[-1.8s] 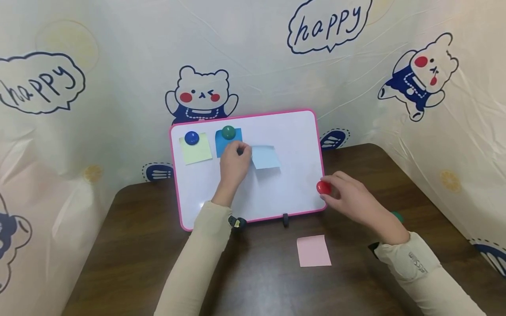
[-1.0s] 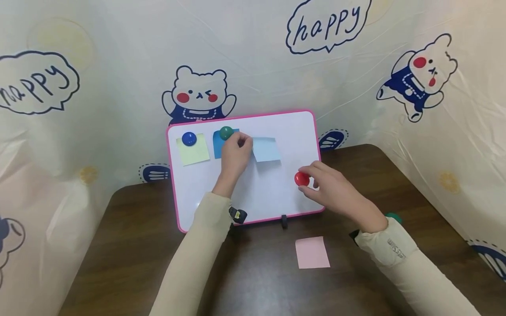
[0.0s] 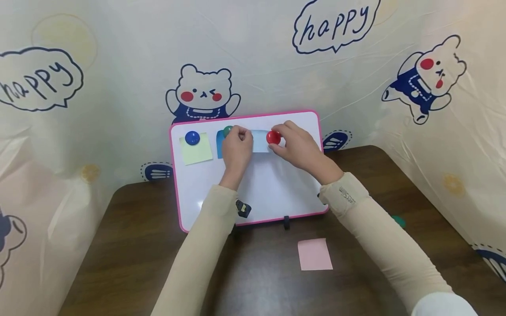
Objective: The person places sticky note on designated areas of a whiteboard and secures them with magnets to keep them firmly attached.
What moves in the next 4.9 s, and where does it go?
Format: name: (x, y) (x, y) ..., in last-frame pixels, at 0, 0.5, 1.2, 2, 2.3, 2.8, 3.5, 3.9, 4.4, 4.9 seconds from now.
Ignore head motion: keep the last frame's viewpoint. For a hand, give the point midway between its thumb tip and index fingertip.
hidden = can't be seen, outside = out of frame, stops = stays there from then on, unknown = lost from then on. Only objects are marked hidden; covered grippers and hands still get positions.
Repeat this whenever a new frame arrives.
red round magnet: (274, 138) (264, 132) stops
pink sticky note: (315, 255) (315, 255) (315, 255) (315, 255) (315, 255) (315, 255) (315, 255) (315, 255) (316, 255) (316, 243)
left hand: (241, 132) (240, 132) (242, 132) (242, 132) (242, 132) (240, 137) (240, 185) (275, 231) (299, 247) (294, 233)
right hand: (264, 141) (254, 134) (252, 132) (252, 133) (253, 132) (266, 134) (324, 176) (368, 206) (390, 221) (390, 223)

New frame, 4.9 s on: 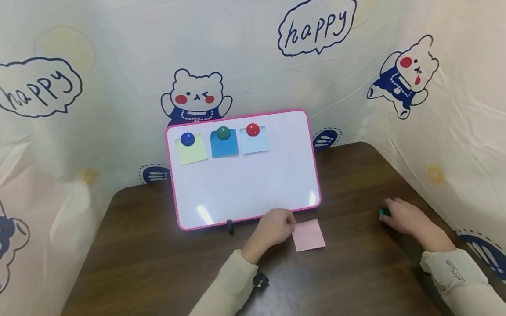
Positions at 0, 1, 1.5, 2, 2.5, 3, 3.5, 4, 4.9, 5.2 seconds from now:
pink sticky note: (308, 235) (289, 212) (284, 204) (283, 199) (285, 192) (284, 183) (289, 168) (289, 158) (286, 144) (286, 141)
green round magnet: (384, 212) (384, 213) (380, 211) (371, 201) (360, 193) (346, 183) (331, 168) (319, 155) (304, 141) (300, 136)
left hand: (286, 227) (274, 200) (268, 192) (266, 188) (268, 180) (269, 168) (273, 155) (271, 144) (268, 132) (267, 129)
right hand: (378, 214) (377, 214) (372, 211) (361, 201) (350, 195) (337, 185) (322, 170) (309, 158) (294, 145) (290, 139)

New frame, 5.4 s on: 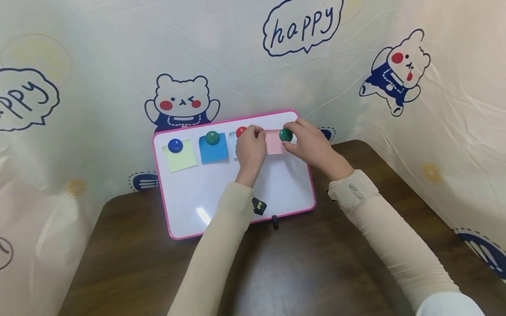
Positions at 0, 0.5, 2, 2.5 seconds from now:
green round magnet: (286, 135) (279, 131) (274, 129) (273, 129)
right hand: (276, 138) (269, 132) (265, 130) (265, 131)

